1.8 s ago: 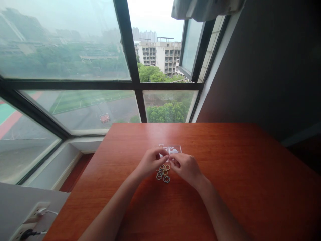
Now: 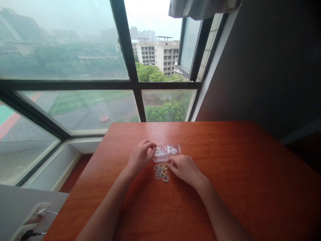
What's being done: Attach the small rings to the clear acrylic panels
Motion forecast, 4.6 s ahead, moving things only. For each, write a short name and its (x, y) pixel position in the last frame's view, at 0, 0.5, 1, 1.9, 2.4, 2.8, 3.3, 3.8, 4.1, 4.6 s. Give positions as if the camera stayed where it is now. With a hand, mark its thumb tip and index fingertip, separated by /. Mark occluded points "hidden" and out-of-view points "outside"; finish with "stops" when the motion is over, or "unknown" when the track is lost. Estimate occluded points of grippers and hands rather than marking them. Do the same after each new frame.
small light blue ring: (166, 178) (166, 178) (165, 178) (165, 157) (156, 153) hidden hidden hidden hidden hidden
small light blue ring: (159, 174) (159, 174) (159, 174) (159, 174) (159, 174) (160, 175) (165, 159) (156, 153) hidden hidden
left hand: (154, 149)/(157, 149) (154, 152)/(155, 153) (154, 153)/(156, 155) (163, 160)/(163, 163) (154, 154)/(155, 156) (153, 153)/(155, 154) (163, 161)/(164, 164) (155, 154)/(156, 156) (153, 154)/(154, 155) (153, 153)/(154, 154)
right hand: (171, 164)/(170, 165) (170, 169)/(168, 170) (169, 177)/(165, 178) (168, 162)/(166, 162) (164, 172)/(161, 172) (164, 177)/(162, 178) (168, 161)/(166, 162) (168, 162)/(167, 163) (168, 164)/(166, 164) (163, 177)/(160, 178)

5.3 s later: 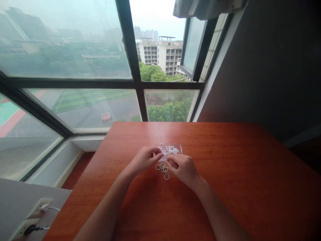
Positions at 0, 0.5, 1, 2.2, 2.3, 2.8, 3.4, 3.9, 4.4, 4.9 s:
small light blue ring: (165, 170) (165, 170) (164, 171) (161, 154) hidden hidden hidden hidden hidden hidden
small light blue ring: (158, 167) (158, 167) (158, 167) (158, 167) (158, 167) (158, 167) (161, 169) (163, 164) (165, 158) (159, 153)
right hand: (169, 162)/(167, 164) (169, 164)/(168, 164) (170, 172)/(166, 173) (169, 165)/(166, 165) (169, 162)/(166, 161) (169, 160)/(167, 160) (163, 170)/(163, 173) (167, 167)/(165, 169) (168, 162)/(167, 164) (169, 167)/(167, 168)

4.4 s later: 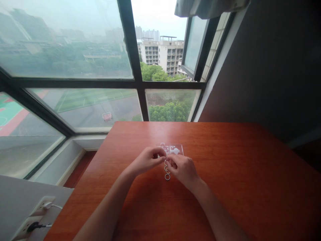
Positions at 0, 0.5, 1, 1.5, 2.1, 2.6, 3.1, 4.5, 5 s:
small light blue ring: (166, 157) (160, 153) hidden hidden hidden hidden hidden hidden hidden
small light blue ring: (168, 177) (168, 177) (167, 177) (165, 158) (162, 154) hidden hidden hidden hidden
left hand: (166, 157)/(166, 161) (158, 154)/(160, 156) (158, 154)/(159, 156) (163, 157)/(164, 159) (160, 156)/(161, 159) (157, 154)/(158, 155) stops
right hand: (169, 161)/(167, 163) (170, 167)/(168, 167) (170, 175)/(167, 177) (170, 164)/(168, 164) (169, 164)/(167, 164) (168, 170)/(167, 171) (169, 166)/(167, 167) (176, 158)/(175, 158) (176, 167)/(175, 169)

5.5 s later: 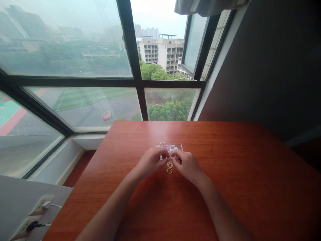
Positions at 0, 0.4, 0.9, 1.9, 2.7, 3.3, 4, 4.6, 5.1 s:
small yellow ring: (170, 157) (165, 152) hidden hidden hidden hidden hidden hidden hidden
small yellow ring: (171, 165) (171, 165) (171, 166) (164, 151) hidden hidden hidden hidden hidden
small yellow ring: (170, 165) (170, 165) (170, 165) (170, 165) (170, 165) (169, 157) hidden hidden hidden
small yellow ring: (166, 162) (166, 162) (166, 162) (166, 162) (166, 162) (166, 162) (167, 162) (168, 155) (167, 155)
left hand: (168, 159)/(169, 162) (163, 155)/(165, 156) (161, 154)/(163, 155) (162, 154)/(163, 155) (161, 154)/(164, 155) (166, 160)/(168, 161) (160, 153)/(163, 153) (165, 154)/(165, 157) (165, 156)/(167, 158)
right hand: (172, 159)/(172, 159) (172, 163)/(172, 164) (173, 165)/(173, 167) (172, 159)/(172, 161) (172, 164)/(172, 166) (172, 159)/(171, 159) (170, 166)/(169, 168) (172, 160)/(170, 161) (171, 159)/(169, 159)

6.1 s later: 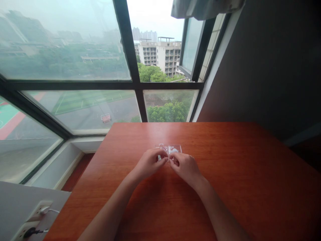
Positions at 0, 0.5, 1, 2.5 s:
small yellow ring: (169, 158) (163, 153) hidden hidden
left hand: (165, 160)/(167, 161) (161, 156)/(163, 157) (160, 155)/(162, 155) (162, 163)/(161, 148)
right hand: (172, 161)/(171, 161) (173, 159)/(171, 160) (175, 156)/(173, 155) (175, 160)/(167, 155)

